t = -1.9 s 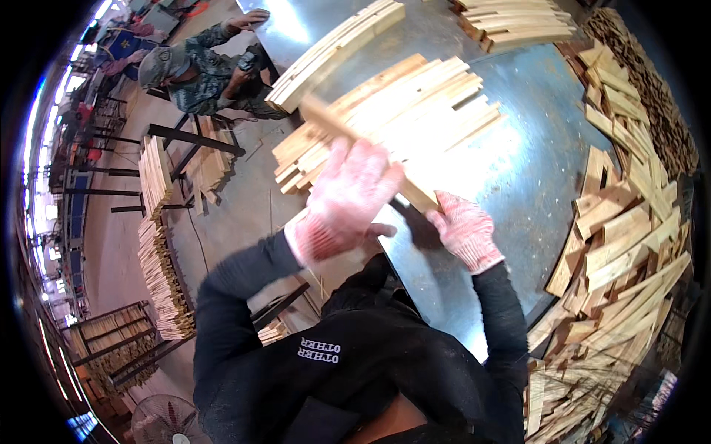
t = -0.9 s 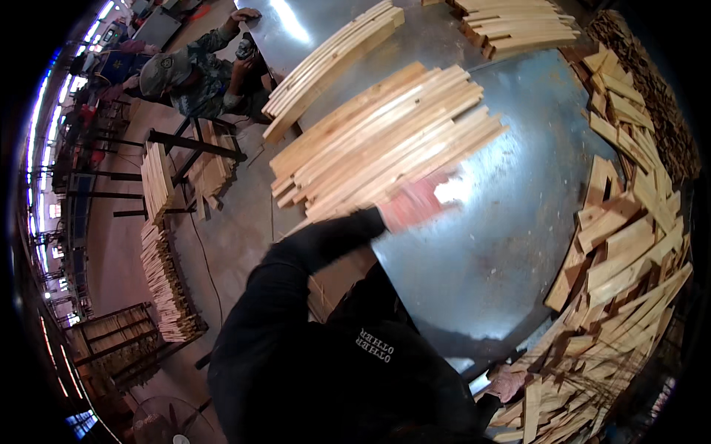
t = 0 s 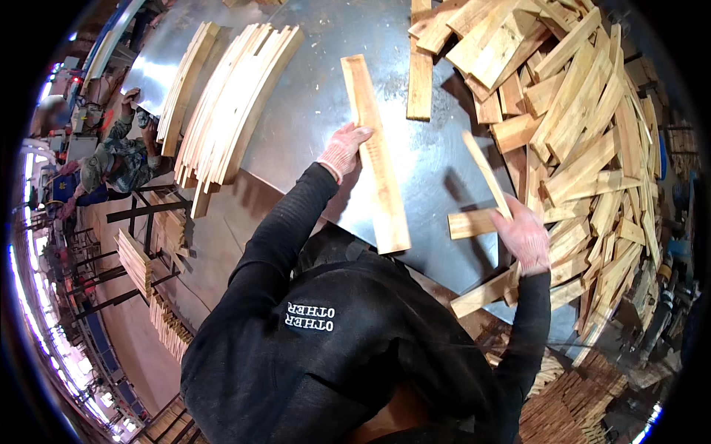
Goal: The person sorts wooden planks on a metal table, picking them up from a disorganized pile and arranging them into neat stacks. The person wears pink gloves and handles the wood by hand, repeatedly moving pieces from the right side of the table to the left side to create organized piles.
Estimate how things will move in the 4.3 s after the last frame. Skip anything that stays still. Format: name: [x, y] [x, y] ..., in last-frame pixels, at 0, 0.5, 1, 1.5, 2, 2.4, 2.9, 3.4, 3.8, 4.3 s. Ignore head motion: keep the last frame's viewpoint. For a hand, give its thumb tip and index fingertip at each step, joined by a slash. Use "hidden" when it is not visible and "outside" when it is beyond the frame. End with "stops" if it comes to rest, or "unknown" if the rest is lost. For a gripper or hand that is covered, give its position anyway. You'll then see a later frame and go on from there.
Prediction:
bundle of aligned wooden planks: [231, 105] [231, 105] [231, 105] [231, 105] [231, 105] [231, 105] [254, 105] [255, 102] [228, 31] [293, 72]
wide wooden plank with orange grain: [375, 155] [363, 129] [309, 106] [306, 118] [247, 95] [247, 95] [266, 98] [267, 95] [249, 11] [340, 48]
pale wooden plank: [488, 175] [376, 143] [315, 106] [310, 118] hidden hidden hidden hidden hidden hidden
knotty wooden plank: [420, 61] [420, 61] [371, 82] [336, 89] [271, 35] [200, 77] stops
left hand: [368, 134]/[366, 125] [372, 142]/[362, 131] [315, 122]/[296, 106] [291, 120]/[298, 128] [256, 111]/[241, 93] [194, 97]/[185, 90] [224, 83]/[212, 85] [237, 89]/[230, 79] [175, 26]/[196, 15] [241, 28]/[263, 21]
right hand: [492, 217]/[507, 194] [383, 86]/[413, 74] [365, 138]/[360, 133] [300, 146]/[313, 136] [238, 149]/[264, 115] [306, 132]/[321, 102] [297, 93]/[316, 77] [279, 93]/[315, 79] outside [361, 13]/[366, 9]

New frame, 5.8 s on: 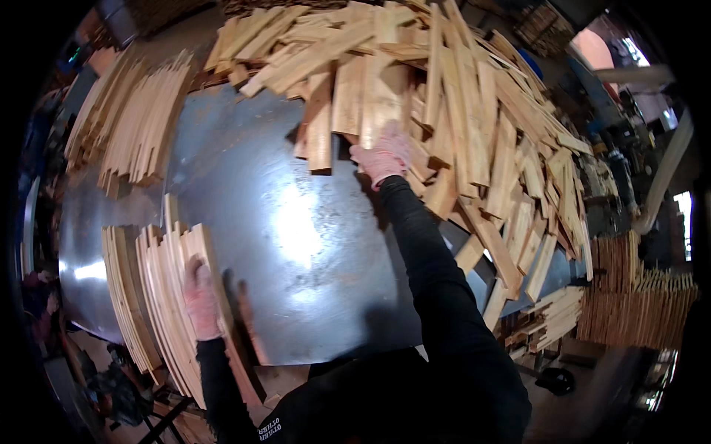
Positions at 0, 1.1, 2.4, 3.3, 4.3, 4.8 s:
bundle of aligned wooden planks: [183, 305] [198, 329] stops
tan wooden plank: hidden [316, 272] [282, 284] [223, 323] stops
dark yellowish wooden plank: [383, 94] [346, 256] [344, 258] [270, 268] [183, 329] [183, 329]
wooden plank with dark knot: hidden [352, 256] hidden [259, 278] [294, 285] [287, 279]
light wooden plank: hidden [356, 249] [356, 256] [307, 233] [305, 266] [266, 277]
tan wooden plank: hidden [477, 237] [477, 237] [477, 237] [477, 237] [467, 220]
left hand: [204, 271]/[198, 257] [317, 272]/[317, 272] [293, 276]/[267, 275] [303, 331]/[290, 323] [335, 316]/[330, 304] [314, 330]/[306, 329]
right hand: [363, 146]/[394, 124] [398, 308]/[387, 274] [389, 290]/[365, 289] [345, 299]/[347, 273] [342, 316]/[341, 298] [467, 251]/[484, 228]

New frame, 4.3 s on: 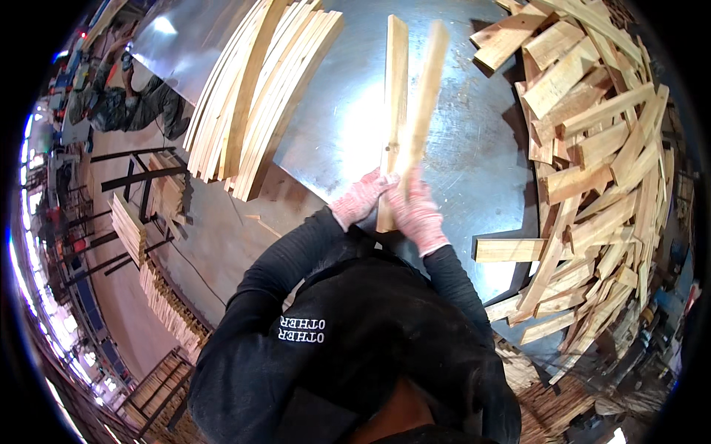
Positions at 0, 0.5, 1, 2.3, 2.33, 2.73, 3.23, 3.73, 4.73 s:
wooden plank with dark knot: [393, 122] [379, 117] [402, 137] [394, 124] [393, 124] [360, 113] [322, 86] [308, 87] [308, 87]
light wooden plank: [420, 117] [366, 99] [387, 127] [403, 127] [401, 127] [373, 112] [331, 87] [319, 89] [319, 89]
tan wooden plank: [552, 258] [553, 236] [476, 199] [414, 133] [412, 132] [386, 111] [345, 87] [321, 96] [321, 96]
pale wooden plank: hidden hidden hidden hidden hidden hidden hidden [569, 64] [415, 136]
left hand: [393, 183]/[395, 172] [358, 179]/[351, 173] [387, 197]/[378, 188] [395, 185]/[372, 161] [392, 183]/[377, 162] [345, 163]/[360, 165] [305, 170]/[304, 158] [369, 115]/[369, 86] [426, 139]/[421, 144]
right hand: [398, 190]/[411, 177] [525, 257]/[549, 258] [451, 269]/[475, 240] [408, 164]/[412, 157] [414, 161]/[413, 154] [360, 150]/[383, 129] [320, 126]/[338, 121] [531, 77]/[562, 73] [459, 183]/[506, 169]

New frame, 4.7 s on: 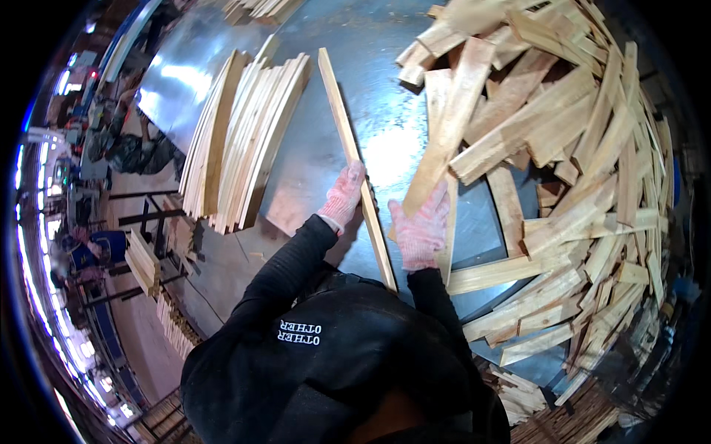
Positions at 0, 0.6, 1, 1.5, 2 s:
pale wooden plank: [355, 166] [359, 164] [342, 149] [306, 145] [269, 142]
golden brown wooden plank: [449, 128] [370, 169] [357, 181] [326, 162] [292, 134]
pale wooden plank: [442, 172] [442, 172] [414, 168] [407, 179] [310, 132]
left hand: [362, 167]/[364, 173] [373, 174]/[357, 164] [357, 177]/[342, 164] [316, 168]/[322, 157] [276, 179]/[275, 169]
right hand: [396, 203]/[445, 181] [367, 244]/[391, 216] [405, 240]/[451, 221] [390, 236]/[413, 222] [294, 183]/[313, 165]

